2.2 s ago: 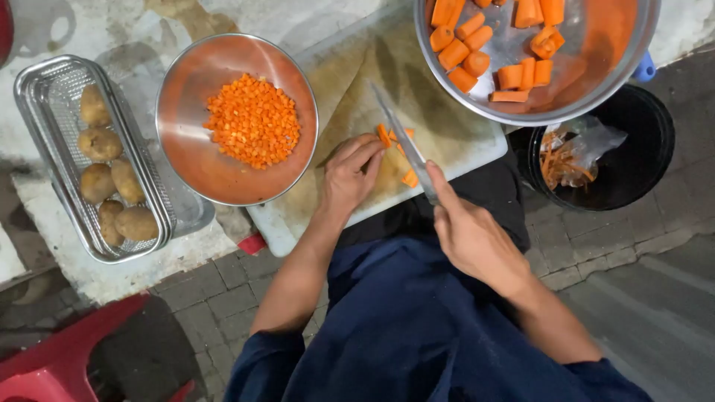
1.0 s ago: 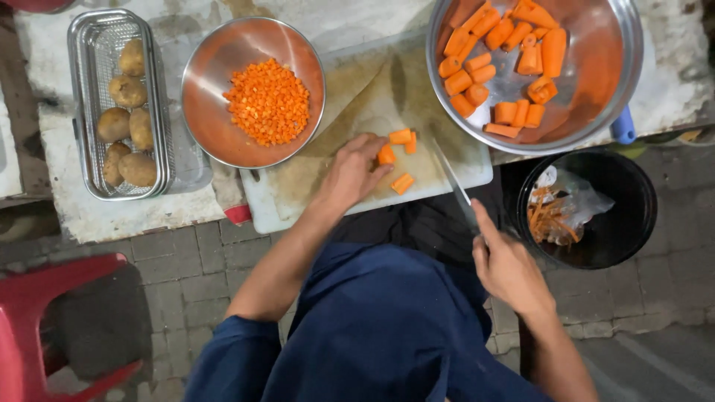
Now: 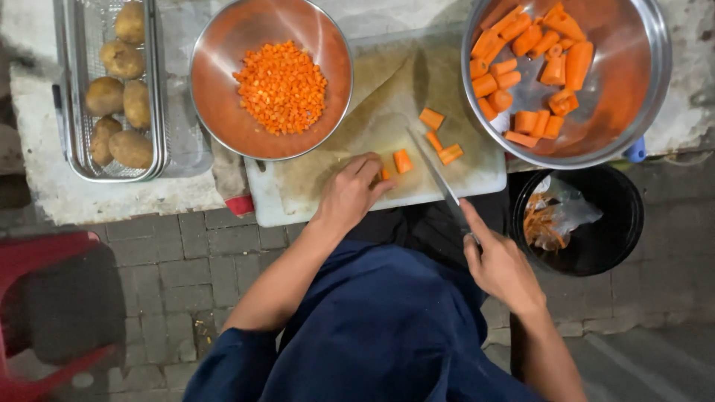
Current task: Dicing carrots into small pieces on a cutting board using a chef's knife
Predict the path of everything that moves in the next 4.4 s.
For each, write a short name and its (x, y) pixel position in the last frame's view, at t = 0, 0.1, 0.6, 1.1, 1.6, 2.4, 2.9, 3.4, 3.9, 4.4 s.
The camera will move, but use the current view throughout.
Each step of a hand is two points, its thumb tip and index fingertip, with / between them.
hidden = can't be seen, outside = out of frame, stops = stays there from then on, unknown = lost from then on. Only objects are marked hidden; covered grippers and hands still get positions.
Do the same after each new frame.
chef's knife: (445, 185) (444, 181) (440, 166) (423, 171) (414, 181) (405, 164) (403, 159) (440, 168) (434, 195) (463, 242)
carrot piece: (383, 174) (380, 177) (396, 171) (407, 172) (405, 167) (402, 173) (407, 174) (411, 175) (422, 178) (408, 173)
carrot piece: (402, 161) (402, 161) (432, 139) stops
left hand: (393, 182)/(381, 167) (388, 183)/(378, 172) (405, 179)/(399, 173) (406, 179)/(409, 177) (405, 176)/(408, 178) (404, 176)/(408, 178) (405, 181)/(408, 180) (412, 178)/(410, 174) (422, 183)/(420, 179) (410, 169)/(407, 171)
right hand: (473, 242)/(461, 201) (472, 240)/(463, 198) (463, 232)/(458, 190) (450, 233)/(442, 192) (448, 245)/(435, 203) (433, 225)/(424, 184) (428, 210)/(421, 167) (459, 225)/(458, 183) (459, 227)/(438, 214) (500, 290)/(488, 264)

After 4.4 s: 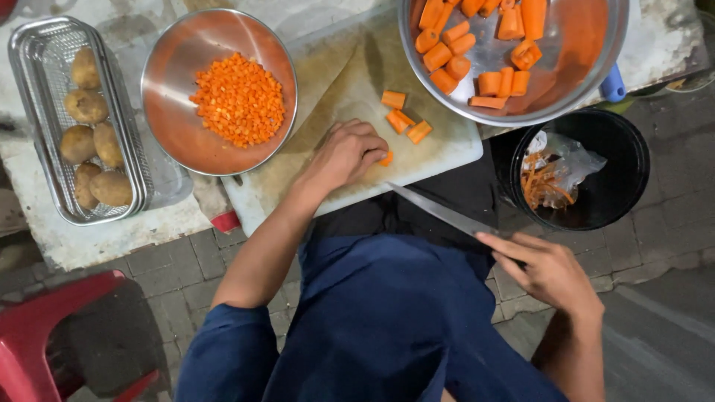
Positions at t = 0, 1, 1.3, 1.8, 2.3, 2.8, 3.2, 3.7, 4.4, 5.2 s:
chef's knife: (452, 217) (410, 157) (393, 135) (375, 111) (372, 116) (372, 119) (362, 102) (361, 106) (381, 163) (434, 186)
left hand: (386, 154)/(385, 156) (394, 156)/(387, 150) (389, 154)/(385, 149) (384, 153)/(384, 152) (379, 148)/(380, 149) (375, 149)/(379, 147) (377, 152)/(380, 151) (371, 148)/(362, 164) (421, 205)/(428, 166) (403, 148)/(372, 114)
right hand: (499, 258)/(480, 234) (444, 207)/(429, 175) (422, 185)/(412, 152) (402, 170)/(393, 129) (400, 174)/(390, 131) (400, 178)/(390, 131) (391, 164)/(380, 118) (383, 168)/(378, 123) (430, 204)/(431, 180) (466, 221)/(455, 209)

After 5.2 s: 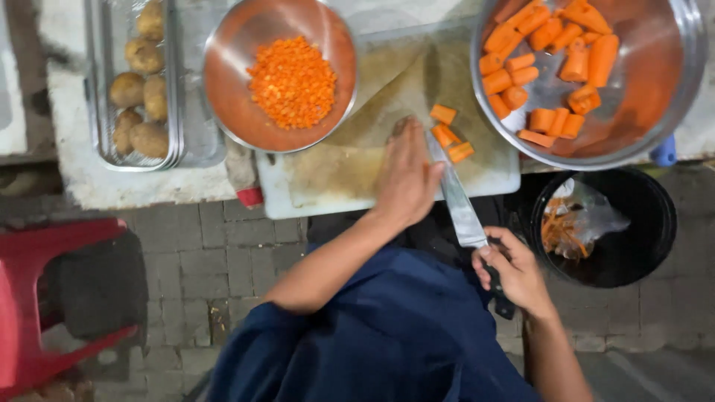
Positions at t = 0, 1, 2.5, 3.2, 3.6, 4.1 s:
chef's knife: (460, 207) (444, 180) (474, 189) (437, 183) (430, 177) (424, 176)
carrot piece: (442, 114) (442, 114) (423, 124) (419, 163) stops
left hand: (440, 162)/(418, 123) (293, 44)/(285, 25) (419, 119)/(420, 126) (413, 170)/(422, 166) (411, 167)/(420, 165) (409, 169)/(414, 167)
right hand: (485, 248)/(477, 234) (455, 239)/(454, 222) (486, 241)/(487, 221) (464, 244)/(455, 210) (463, 235)/(451, 198) (459, 233)/(447, 196)

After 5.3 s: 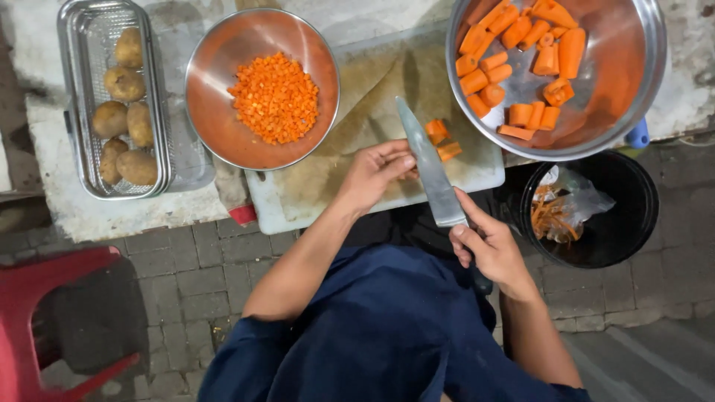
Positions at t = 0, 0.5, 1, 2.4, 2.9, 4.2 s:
chef's knife: (433, 179) (453, 194) (421, 183) (392, 139) (387, 134) (387, 144)
left hand: (413, 162)/(417, 144) (411, 178)/(414, 166) (406, 178)/(408, 173) (393, 179)/(394, 174) stops
right hand: (459, 228)/(454, 191) (474, 244)/(473, 209) (450, 246)/(440, 208) (416, 194)/(412, 150) (410, 195)/(404, 152) (404, 206)/(403, 163)

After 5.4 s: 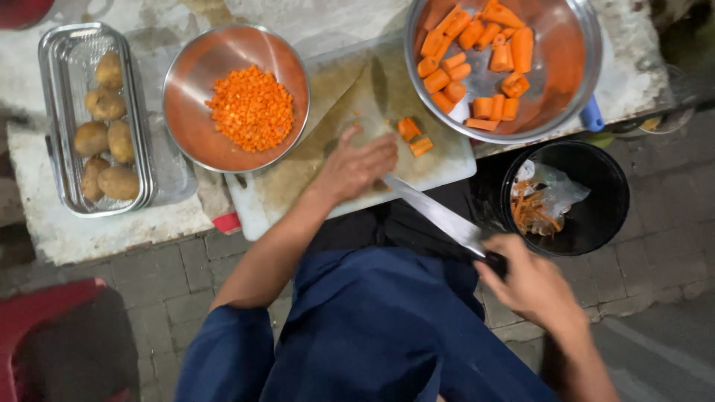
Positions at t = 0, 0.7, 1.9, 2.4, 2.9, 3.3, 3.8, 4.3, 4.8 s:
chef's knife: (445, 219) (435, 209) (380, 177) (453, 168) (463, 200) (441, 215) (406, 169) (388, 181) (387, 171)
thin carrot piece: (413, 126) (413, 126) (413, 126) (413, 126) (402, 152) (392, 173) (383, 174) (381, 172) (380, 169)
left hand: (386, 168)/(399, 159) (391, 188)/(397, 160) (134, 52)/(204, 25) (296, 74)/(285, 80) (408, 136)/(409, 137) (388, 178)/(387, 178) (376, 177)/(386, 179) (375, 172)/(380, 173) (377, 169)/(384, 168)
right hand: (482, 272)/(489, 245) (465, 256)/(458, 232) (403, 234)/(403, 210) (463, 240)/(470, 218) (470, 259)/(476, 234) (456, 252)/(454, 229) (425, 233)/(429, 197) (411, 230)/(402, 189) (409, 233)/(402, 193)

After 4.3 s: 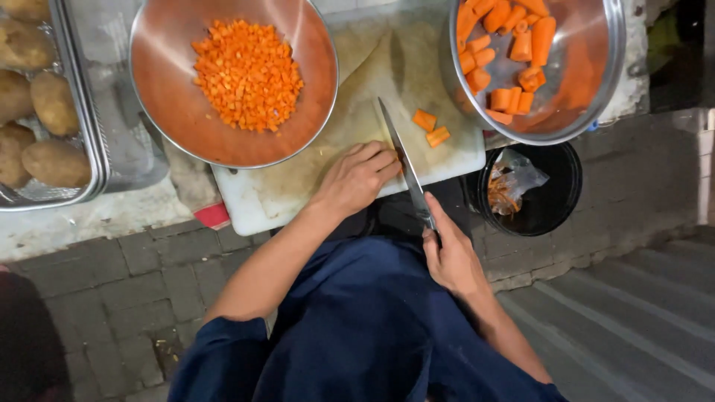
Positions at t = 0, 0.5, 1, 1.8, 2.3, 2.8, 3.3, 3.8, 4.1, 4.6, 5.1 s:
chef's knife: (410, 176) (403, 163) (402, 159) (395, 152) (420, 155) (425, 165) (418, 176) (412, 179) (409, 173) (396, 169) (388, 154)
thin carrot piece: (403, 166) (404, 164) (405, 162) (409, 167) (412, 170) (386, 156) stops
left hand: (398, 167)/(399, 167) (400, 164)/(407, 163) (405, 166)/(405, 167) (405, 164)/(404, 164) (410, 162)/(410, 158) (377, 160)/(378, 155) (380, 170)/(379, 160) (373, 157)/(375, 156) (381, 166)/(377, 166) (381, 164)/(382, 165) (384, 167)/(387, 169)
right hand: (432, 229)/(426, 188) (424, 230)/(421, 190) (431, 230)/(425, 188) (423, 216)/(416, 176) (440, 208)/(441, 175) (450, 219)/(447, 187) (451, 233)/(439, 200) (450, 233)/(435, 201) (450, 233)/(435, 200) (441, 222)/(424, 192) (425, 199)/(411, 169)

